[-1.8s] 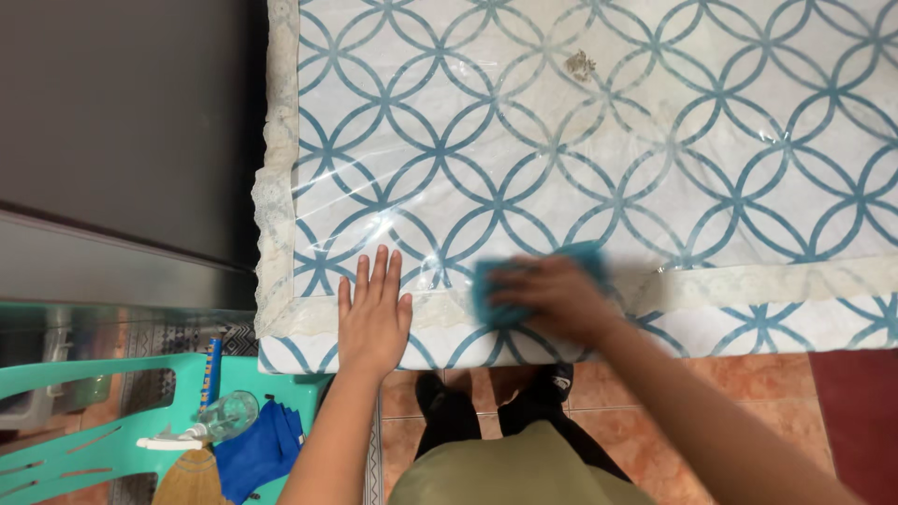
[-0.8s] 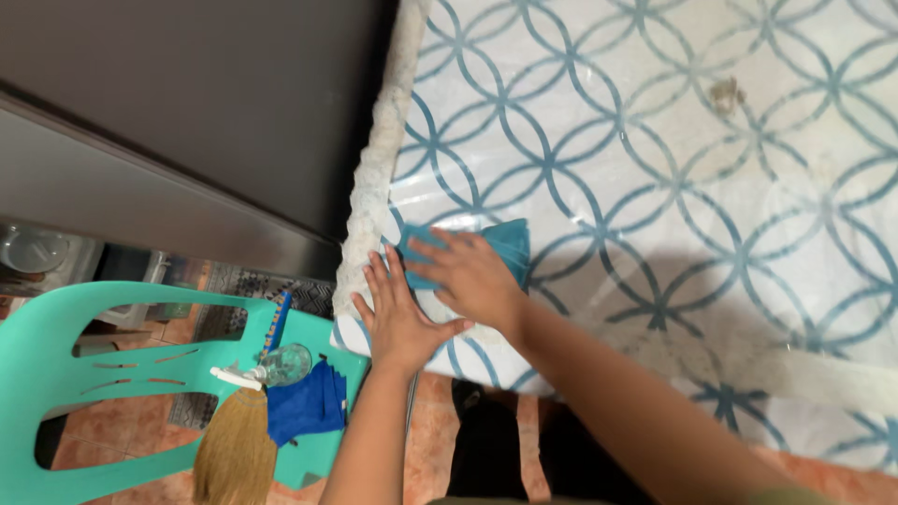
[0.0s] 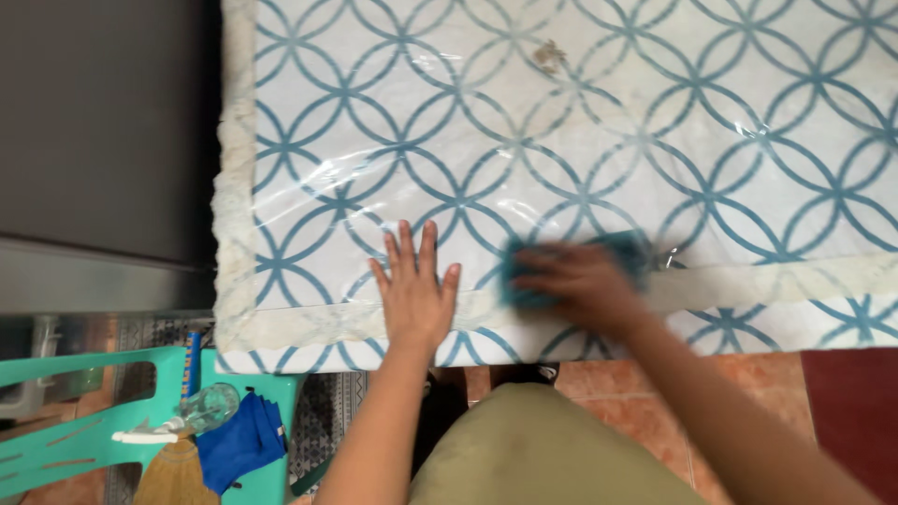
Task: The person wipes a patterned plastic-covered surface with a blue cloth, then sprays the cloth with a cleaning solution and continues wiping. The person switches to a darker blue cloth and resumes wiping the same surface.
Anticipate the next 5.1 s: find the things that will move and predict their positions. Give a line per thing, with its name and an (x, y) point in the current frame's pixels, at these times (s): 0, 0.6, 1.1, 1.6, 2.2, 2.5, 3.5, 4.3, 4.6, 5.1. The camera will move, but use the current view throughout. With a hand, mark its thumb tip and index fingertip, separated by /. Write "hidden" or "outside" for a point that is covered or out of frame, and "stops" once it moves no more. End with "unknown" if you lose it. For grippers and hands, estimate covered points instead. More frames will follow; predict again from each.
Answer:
teal cleaning cloth: (572, 269) (607, 283) (603, 295) (632, 289) (651, 244) (634, 268) (781, 341) (791, 374) (826, 358) (804, 351)
left hand: (453, 261)/(420, 222) (442, 284)/(406, 239) (532, 271)/(527, 232) (523, 281)/(518, 243) (540, 304)/(500, 249) (538, 306)/(500, 252) (597, 356)/(558, 295) (646, 350)/(613, 299) (672, 344)/(661, 301) (687, 362)/(649, 302)
right hand: (545, 304)/(523, 284) (579, 323)/(561, 307) (573, 333)/(561, 313) (606, 327)/(594, 309) (605, 241)/(610, 222) (610, 303)/(600, 283) (729, 362)/(728, 344) (754, 407)/(746, 390) (780, 373)/(774, 358) (763, 371)/(750, 349)

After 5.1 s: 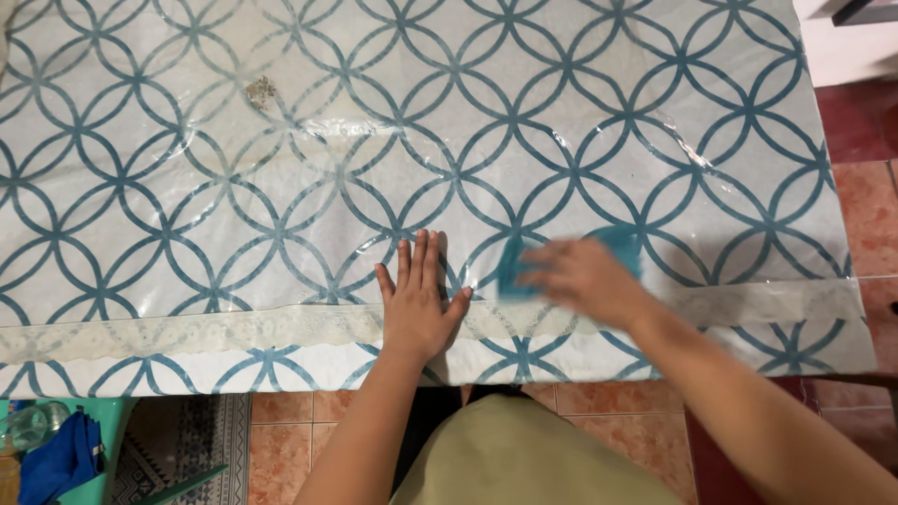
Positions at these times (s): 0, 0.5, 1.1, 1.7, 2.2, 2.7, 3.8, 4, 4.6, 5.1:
teal cleaning cloth: (568, 264) (571, 271) (704, 271) (764, 299) (761, 354) (702, 376) (848, 346) (858, 353) (881, 352) (831, 346)
clear plastic table cover with lace trim: (386, 154) (386, 154) (386, 154) (386, 154) (386, 154) (386, 154) (386, 154) (386, 154) (590, 195) (657, 179)
left hand: (469, 286)/(431, 232) (473, 319)/(459, 214) (492, 331)/(517, 238) (617, 377)/(604, 285) (613, 393)/(605, 311) (622, 369)/(614, 323) (682, 368)/(617, 362) (698, 365)/(646, 357) (775, 368)/(745, 343) (674, 335)/(671, 290)
right hand: (533, 287)/(518, 267) (552, 309)/(528, 293) (648, 291)/(648, 270) (718, 339)/(704, 318) (745, 409)/(727, 393) (680, 417)/(664, 402) (827, 393)/(813, 381) (839, 398)/(825, 387) (855, 387)/(836, 375) (825, 392)/(803, 383)

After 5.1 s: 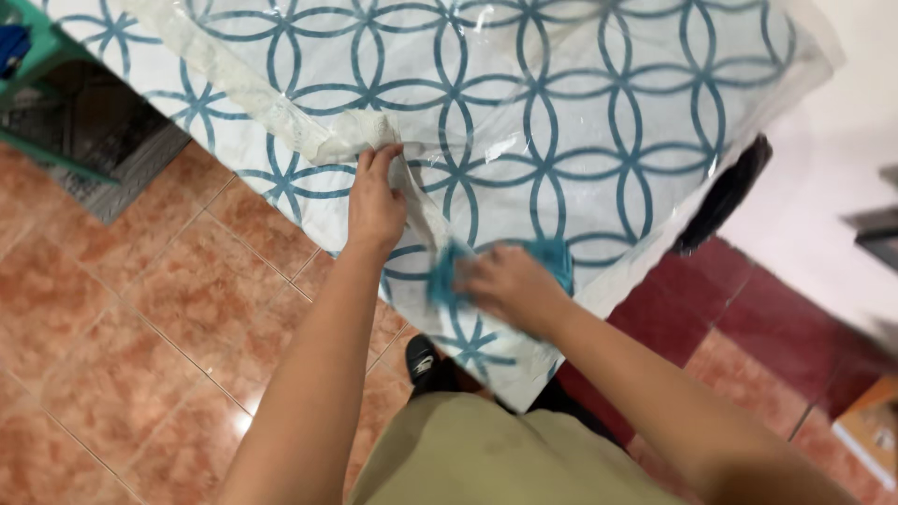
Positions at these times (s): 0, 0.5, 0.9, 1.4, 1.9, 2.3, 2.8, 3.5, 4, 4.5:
teal cleaning cloth: (502, 272) (550, 251) (574, 232) (590, 236) (594, 225) (636, 162) (561, 220) (596, 192) (727, 104) (696, 73)
clear plastic table cover with lace trim: (491, 98) (566, 86) (623, 78) (623, 78) (639, 66) (624, 49) (601, 50) (599, 35) (591, 37) (571, 4)
left hand: (389, 195)/(400, 146) (486, 232)/(452, 184) (506, 238)/(449, 179) (511, 241)/(469, 210) (517, 249)/(488, 222) (478, 226)/(491, 193) (481, 226)/(462, 186) (480, 228)/(462, 185) (470, 228)/(456, 181) (379, 171)/(376, 114)
right hand: (476, 307)/(461, 287) (537, 285)/(517, 275) (562, 272)/(541, 265) (569, 277)/(551, 265) (571, 249)/(555, 233) (606, 188)/(590, 171) (547, 249)/(530, 238) (583, 227)/(568, 213) (687, 126)/(682, 108) (661, 83)/(653, 67)

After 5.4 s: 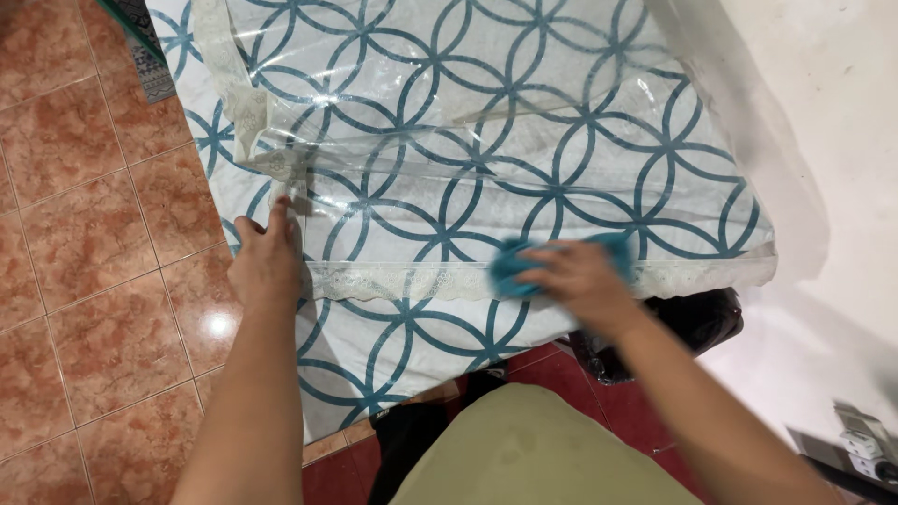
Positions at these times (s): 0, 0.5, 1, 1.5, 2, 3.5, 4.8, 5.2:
teal cleaning cloth: (561, 265) (566, 257) (447, 286) (363, 332) (379, 350) (325, 312) (233, 311) (124, 314)
clear plastic table cover with lace trim: (477, 119) (478, 123) (479, 140) (469, 170) (464, 177) (480, 60) stops
left hand: (289, 229)/(285, 200) (288, 243)/(263, 254) (292, 311)/(286, 330) (305, 345)/(310, 354) (307, 347)/(309, 357) (296, 362)/(310, 361) (236, 348)/(239, 331) (99, 306)/(115, 287)
right hand: (541, 293)/(527, 276) (539, 279)/(526, 265) (437, 306)/(414, 293) (362, 360)/(331, 355) (381, 370)/(352, 368) (322, 339)/(288, 327) (227, 298)/(224, 281) (127, 272)/(132, 284)

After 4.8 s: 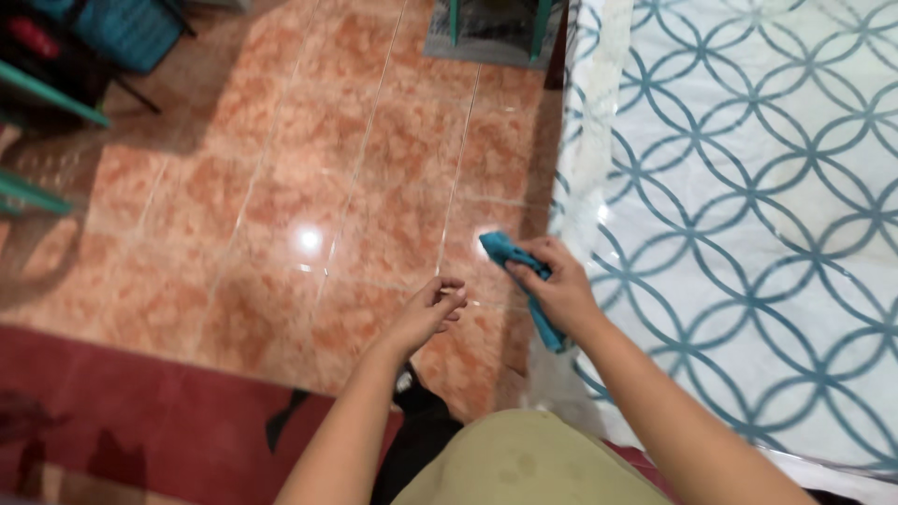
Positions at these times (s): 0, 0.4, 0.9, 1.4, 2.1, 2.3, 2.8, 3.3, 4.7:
teal cleaning cloth: (526, 285) (444, 237) (405, 136) (431, 8) outside outside outside outside outside
left hand: (465, 301)/(462, 287) (414, 208)/(419, 198) (400, 125)/(392, 112) outside outside outside outside outside outside
right hand: (512, 268)/(512, 251) (448, 197)/(430, 203) (410, 143)/(421, 128) (438, 3)/outside outside outside outside outside outside

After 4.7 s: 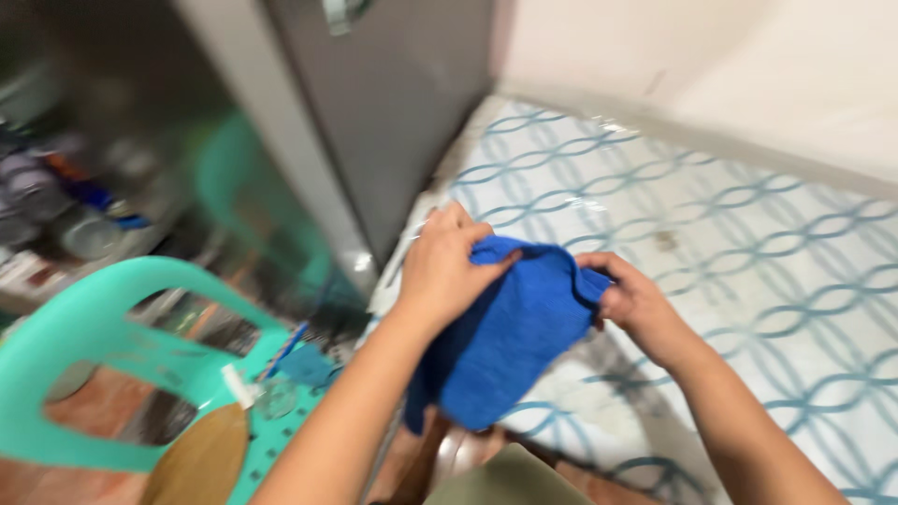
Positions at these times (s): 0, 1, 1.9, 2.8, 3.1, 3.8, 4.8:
dark blue cloth: (508, 330) (706, 197) (664, 340) (639, 328) (620, 354) (604, 363) (634, 336)
clear plastic table cover with lace trim: (688, 288) (688, 288) (688, 288) (688, 288) (688, 288) (743, 332) (722, 308)
left hand: (517, 258)/(490, 246) (583, 210)/(594, 195) (584, 346)/(571, 312) (566, 362)/(558, 356) (538, 318)/(524, 318) (443, 323)/(432, 308) (448, 332)/(418, 319)
right hand: (584, 295)/(574, 267) (750, 233)/(739, 203) (697, 378)/(696, 352) (681, 401)/(679, 381) (657, 347)/(657, 329) (616, 378)/(612, 336) (585, 386)/(583, 325)

